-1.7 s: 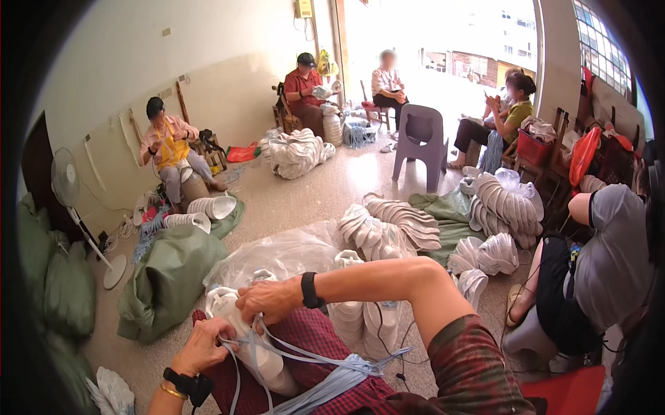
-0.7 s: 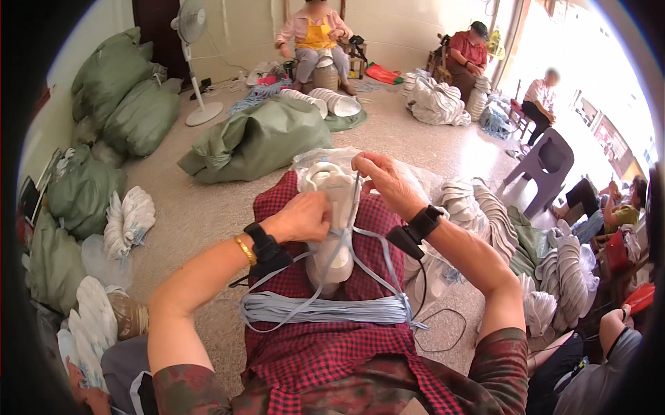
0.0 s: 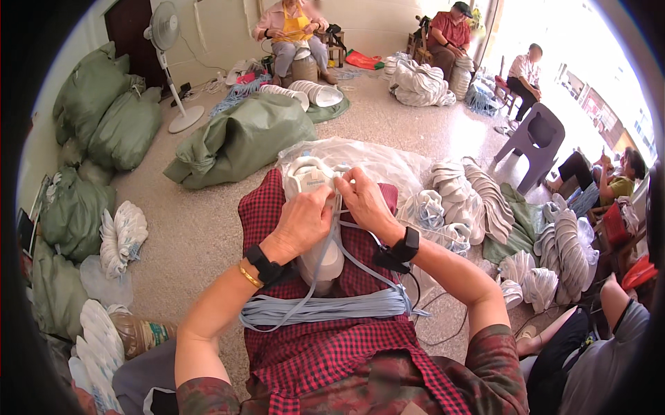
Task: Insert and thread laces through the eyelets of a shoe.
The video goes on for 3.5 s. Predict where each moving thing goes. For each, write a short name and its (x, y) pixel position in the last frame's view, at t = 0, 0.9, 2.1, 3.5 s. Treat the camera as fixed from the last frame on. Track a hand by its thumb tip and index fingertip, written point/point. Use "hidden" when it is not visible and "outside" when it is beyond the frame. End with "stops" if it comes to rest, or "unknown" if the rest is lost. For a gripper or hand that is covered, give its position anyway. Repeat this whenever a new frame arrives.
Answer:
light blue shoelace: (335, 226) (327, 229) (325, 231) (327, 237)
left hand: (329, 204)/(329, 196) (291, 185)/(305, 188) (298, 181)/(306, 180) (308, 197)/(315, 209)
right hand: (339, 180)/(345, 185) (331, 180)/(323, 172) (322, 179)/(314, 172) (303, 196)/(305, 192)

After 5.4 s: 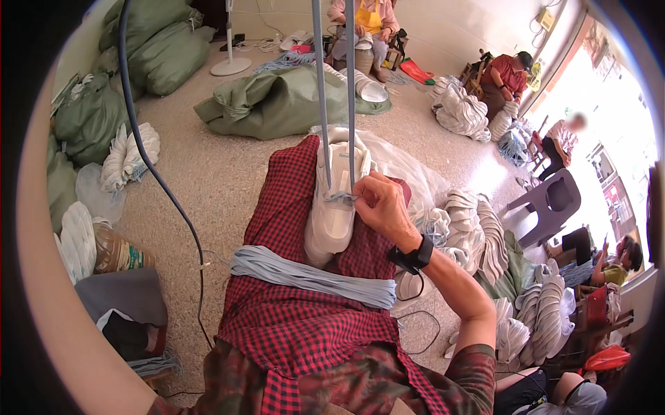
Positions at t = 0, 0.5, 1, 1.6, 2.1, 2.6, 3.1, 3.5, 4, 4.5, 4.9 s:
light blue shoelace: (339, 193) (344, 191) (339, 185) (341, 191) (340, 194) (339, 187) (342, 188) (338, 191) (336, 190) (341, 177) (339, 192)
right hand: (360, 201)/(359, 195) (362, 166)/(355, 146) (331, 126)/(336, 137) (335, 127)/(335, 138) (335, 125)/(336, 139) (331, 132)/(330, 137) (326, 128)/(324, 144) (326, 129)/(324, 143) (344, 111)/(333, 129) (367, 75)/(351, 99) (484, 104)/(476, 109)

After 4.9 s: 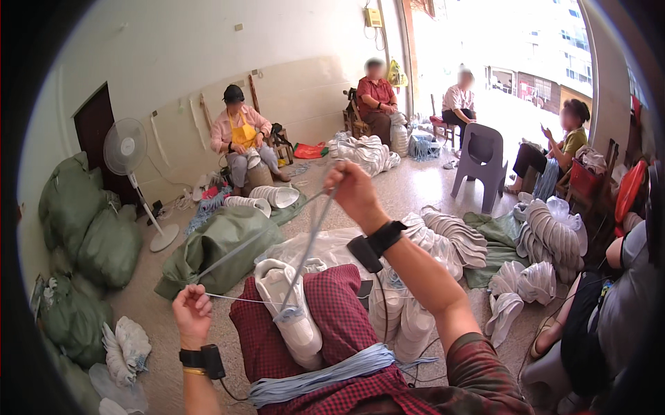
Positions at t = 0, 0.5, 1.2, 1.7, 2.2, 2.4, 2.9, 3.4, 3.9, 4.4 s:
left hand: (185, 285)/(189, 289) (165, 293)/(168, 295) (287, 303)/(285, 305) (293, 302)/(288, 304) (269, 304)/(264, 297) (277, 302)/(268, 300) (268, 306)/(265, 311) (253, 308)/(253, 304) (268, 304)/(269, 299) (268, 307)/(267, 305)
right hand: (345, 161)/(341, 171) (404, 186)/(406, 190) (304, 302)/(302, 297) (304, 304)/(304, 299) (308, 299)/(311, 289) (304, 294)/(311, 290) (302, 285)/(309, 284) (308, 286)/(316, 286) (309, 287)/(310, 281) (301, 296)/(302, 284)

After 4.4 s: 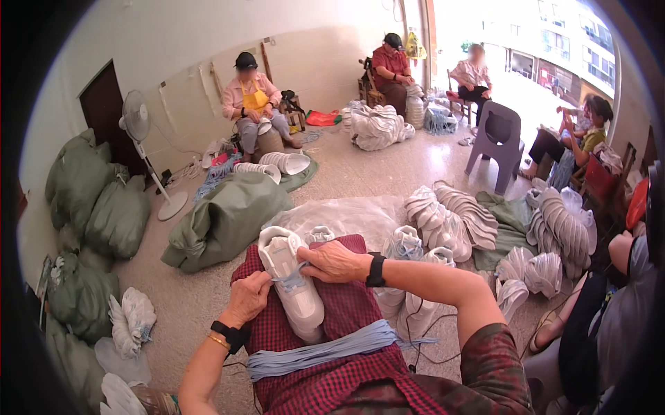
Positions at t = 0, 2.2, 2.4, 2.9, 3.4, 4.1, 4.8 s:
light blue shoelace: (291, 279) (272, 300) (292, 287) (296, 286) (297, 286) (299, 281) (300, 287)
left hand: (270, 283)/(269, 281) (62, 287)/(63, 276) (148, 276)/(154, 265) (260, 282)/(263, 277) (274, 285)/(275, 281) (280, 279)/(278, 275) (278, 285)/(285, 275)
right hand: (304, 273)/(306, 260) (449, 195)/(446, 191) (350, 237)/(347, 235) (312, 263)/(312, 260) (308, 266)/(309, 262) (309, 263)/(311, 257) (327, 261)/(315, 266)

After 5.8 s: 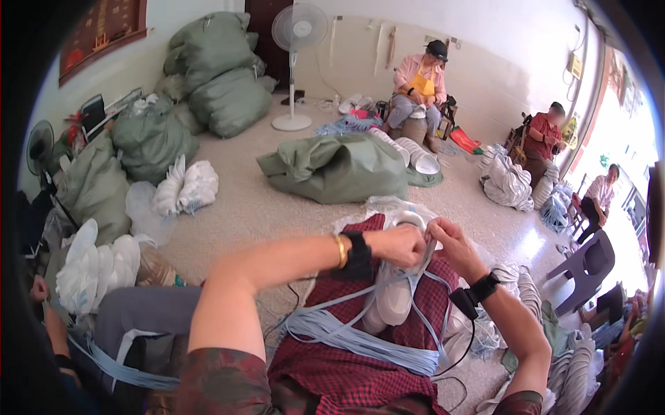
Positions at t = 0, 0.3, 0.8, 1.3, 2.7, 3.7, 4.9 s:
white sneaker: (399, 272) (407, 266) (409, 283) (410, 266) (410, 266) (410, 266) (397, 267)
light blue shoelace: (407, 276) (409, 270) (405, 284) (394, 266) stops
left hand: (413, 261)/(411, 261) (414, 216)/(421, 221) (407, 158)/(411, 173) (278, 208)/(275, 212) (382, 254)/(378, 240) (359, 228)/(359, 218) (392, 248)/(389, 241)
right hand: (430, 227)/(425, 233) (457, 175)/(447, 183) (387, 243)/(382, 246) (497, 267)/(505, 269) (457, 244)/(454, 236) (434, 265)/(427, 247) (422, 254)/(421, 246)

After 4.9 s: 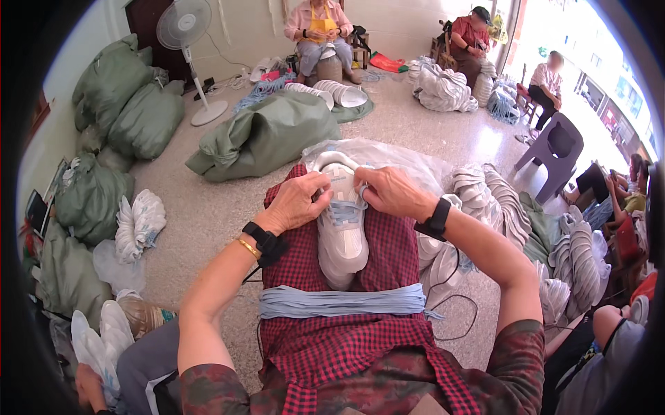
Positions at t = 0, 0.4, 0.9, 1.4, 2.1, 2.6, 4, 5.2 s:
light blue shoelace: (344, 211) (348, 214) (342, 211) (343, 211) (389, 246) (344, 217) (345, 220) (339, 215)
left hand: (331, 196)/(326, 190) (333, 199)/(330, 191) (286, 206)/(281, 195) (184, 199)/(181, 199) unknown
right hand: (365, 191)/(362, 182) (352, 182)/(356, 175) (407, 196)/(404, 190) (501, 152)/(497, 148) (619, 145)/(616, 131) (377, 195)/(378, 195) (368, 200)/(367, 199) (340, 155)/(344, 163)

